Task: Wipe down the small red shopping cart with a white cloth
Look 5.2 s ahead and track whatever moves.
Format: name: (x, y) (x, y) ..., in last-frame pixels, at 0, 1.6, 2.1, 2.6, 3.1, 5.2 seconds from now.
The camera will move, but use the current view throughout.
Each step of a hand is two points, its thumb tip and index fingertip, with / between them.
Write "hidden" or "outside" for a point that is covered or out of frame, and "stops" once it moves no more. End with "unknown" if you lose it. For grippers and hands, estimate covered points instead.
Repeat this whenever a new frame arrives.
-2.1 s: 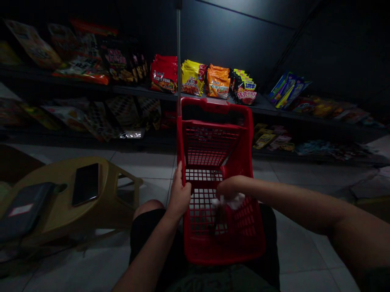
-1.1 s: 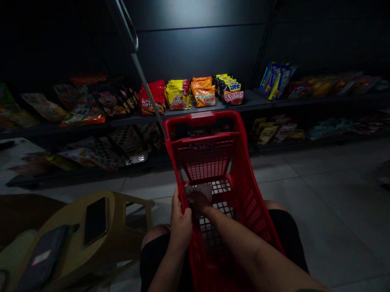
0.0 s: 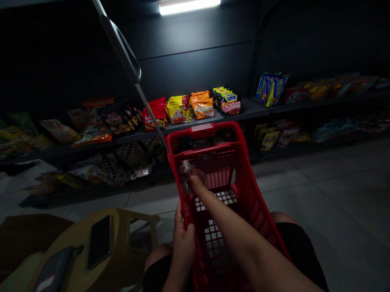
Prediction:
small red shopping cart: (218, 203) (213, 203) (212, 200) (210, 195) (208, 191) hidden
white cloth: (190, 171) hidden (247, 238) (250, 251) (250, 248) (236, 259)
left hand: (192, 222)/(180, 200) (187, 214)/(177, 192) (187, 212)/(177, 192) stops

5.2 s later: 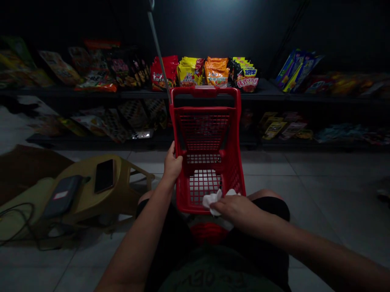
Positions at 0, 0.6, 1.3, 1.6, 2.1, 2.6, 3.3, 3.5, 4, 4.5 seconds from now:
small red shopping cart: hidden (206, 149) (205, 153) (205, 151) (206, 145) (204, 152) (209, 144) (211, 142) (211, 142) (213, 139)
white cloth: (218, 200) (225, 193) (235, 182) (243, 152) (205, 182) (249, 163) (235, 178) (232, 182) (223, 186) (235, 176)
right hand: (217, 212)/(208, 209) (229, 207)/(218, 202) (246, 193)/(238, 189) (247, 168)/(241, 160) (216, 196)/(212, 183) (253, 178)/(254, 167) unknown

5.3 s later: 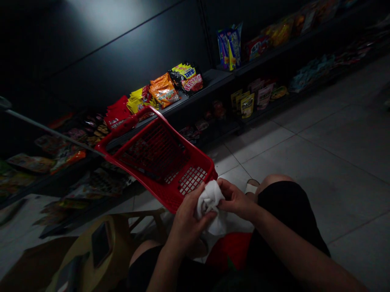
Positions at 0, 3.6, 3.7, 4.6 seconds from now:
white cloth: (211, 203) (211, 192) (190, 232) (203, 216)
left hand: (210, 211)/(204, 186) (201, 192)/(201, 191) (200, 192)/(200, 190) (200, 192)/(199, 193)
right hand: (214, 203)/(212, 191) (204, 199)/(207, 192) (191, 222)/(191, 213) (213, 194)/(211, 195)

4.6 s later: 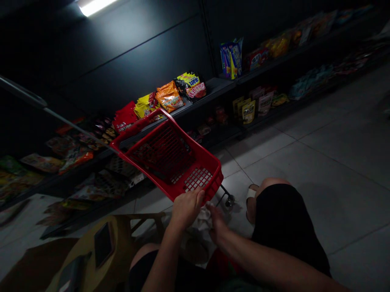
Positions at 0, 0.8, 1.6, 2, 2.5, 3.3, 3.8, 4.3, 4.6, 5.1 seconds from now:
small red shopping cart: (172, 162) (168, 175) (168, 174) (170, 161) (173, 159) (177, 156) (179, 154) (180, 149) (180, 149) (180, 153)
white cloth: (204, 217) (204, 167) (189, 163) (193, 182) (190, 188) (200, 156) (203, 155) (202, 165) (188, 166) (195, 166)
left hand: (202, 192)/(201, 194) (195, 224)/(194, 223) (168, 224)/(174, 221) (176, 186)/(183, 177) (181, 182)/(186, 176) (184, 181)/(188, 174) (185, 180)/(184, 170) (195, 164)/(196, 161) (185, 161)/(184, 159) (187, 179)/(189, 173)
right hand: (214, 195)/(212, 196) (208, 172)/(204, 168) (193, 164)/(187, 167) (195, 188)/(191, 180) (190, 196)/(187, 186) (196, 162)/(204, 153) (200, 162)/(204, 151) (200, 164)/(202, 144) (185, 180)/(184, 159) (194, 173)/(196, 163)

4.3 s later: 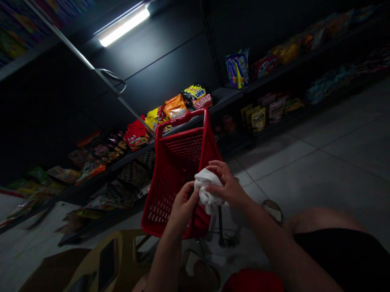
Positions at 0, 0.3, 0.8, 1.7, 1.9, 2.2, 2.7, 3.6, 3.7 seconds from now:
small red shopping cart: (183, 172) (183, 172) (185, 172) (184, 175) (184, 173) (184, 175) (182, 180) (181, 174) (179, 175)
white cloth: (208, 189) (193, 190) (201, 186) (193, 201) (207, 176) (200, 185) (207, 154) (207, 141) (206, 143)
left hand: (200, 187)/(202, 182) (189, 184)/(188, 179) (192, 202)/(194, 193) (176, 207)/(187, 202) (180, 206)/(187, 200) (181, 208)/(187, 200) (182, 210)/(187, 202) (185, 210)/(189, 200) (186, 209)/(189, 199)
right hand: (205, 188)/(207, 164) (188, 209)/(187, 183) (200, 194)/(202, 182) (192, 207)/(190, 199) (205, 181)/(204, 173) (197, 196)/(195, 187) (210, 155)/(206, 148) (205, 144)/(203, 140) (205, 143)/(203, 139)

